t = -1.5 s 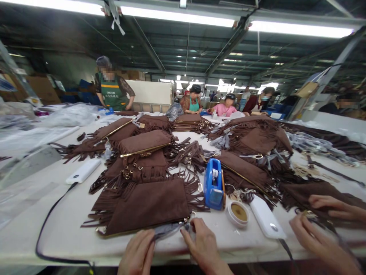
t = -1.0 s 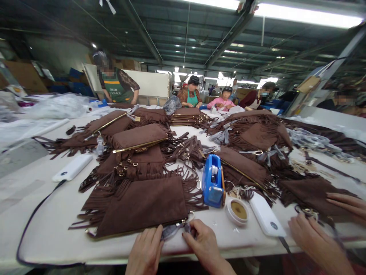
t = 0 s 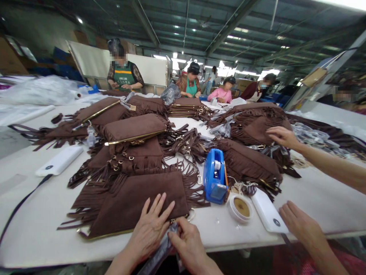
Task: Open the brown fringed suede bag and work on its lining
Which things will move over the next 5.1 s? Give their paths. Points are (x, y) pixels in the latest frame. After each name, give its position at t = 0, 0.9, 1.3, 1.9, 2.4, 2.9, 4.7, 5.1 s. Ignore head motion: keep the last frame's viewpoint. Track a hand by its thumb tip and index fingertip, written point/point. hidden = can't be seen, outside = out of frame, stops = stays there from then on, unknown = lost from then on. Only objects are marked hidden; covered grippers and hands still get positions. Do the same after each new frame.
brown fringed suede bag: (139, 202) (139, 202) (139, 202) (139, 202) (141, 200) (137, 204) (146, 207) (140, 210)
plastic-wrapped wrist strap: (161, 252) (172, 266) (170, 263) (171, 264) (190, 234) stops
left hand: (164, 220)/(175, 204) (165, 219)/(173, 203) (166, 216)/(171, 192) (149, 202)/(148, 187) (148, 207)/(154, 197) (138, 229)/(138, 222) (122, 188)/(117, 199) (145, 209)/(160, 187)
right hand: (172, 235)/(170, 234) (183, 228)/(179, 232) (178, 225)/(177, 221) (180, 221)/(178, 221) (131, 244)/(135, 230) (185, 217)/(181, 203) (188, 179)/(189, 188) (187, 181)/(187, 189)

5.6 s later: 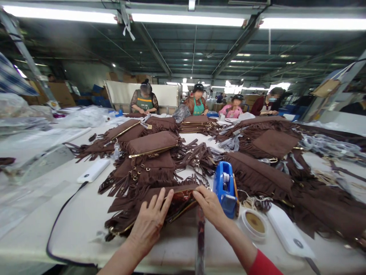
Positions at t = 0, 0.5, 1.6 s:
brown fringed suede bag: (157, 206) (163, 213) (189, 230)
plastic-wrapped wrist strap: (200, 238) (201, 201) hidden
left hand: (152, 215)/(171, 191) (157, 190)/(161, 184) (166, 208)/(147, 185)
right hand: (196, 191)/(196, 200) (194, 201)/(203, 192) (192, 210)/(189, 206)

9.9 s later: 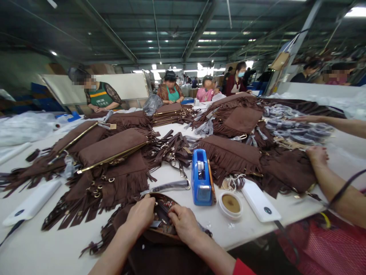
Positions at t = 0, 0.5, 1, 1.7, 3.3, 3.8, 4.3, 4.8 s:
brown fringed suede bag: (154, 233) (152, 237) (146, 239) (142, 246) (136, 256) (134, 258) stops
left hand: (147, 209)/(154, 208) (140, 216)/(150, 209) (137, 215)/(143, 211) (135, 219)/(138, 218) (125, 226)/(129, 221) (120, 224)/(128, 220) stops
right hand: (171, 213)/(167, 216) (170, 215)/(166, 216) (163, 218)/(160, 215) (147, 215)/(146, 216) (133, 219)/(132, 220) (137, 217)/(135, 219) (131, 230)/(128, 230) (129, 221)/(129, 219)

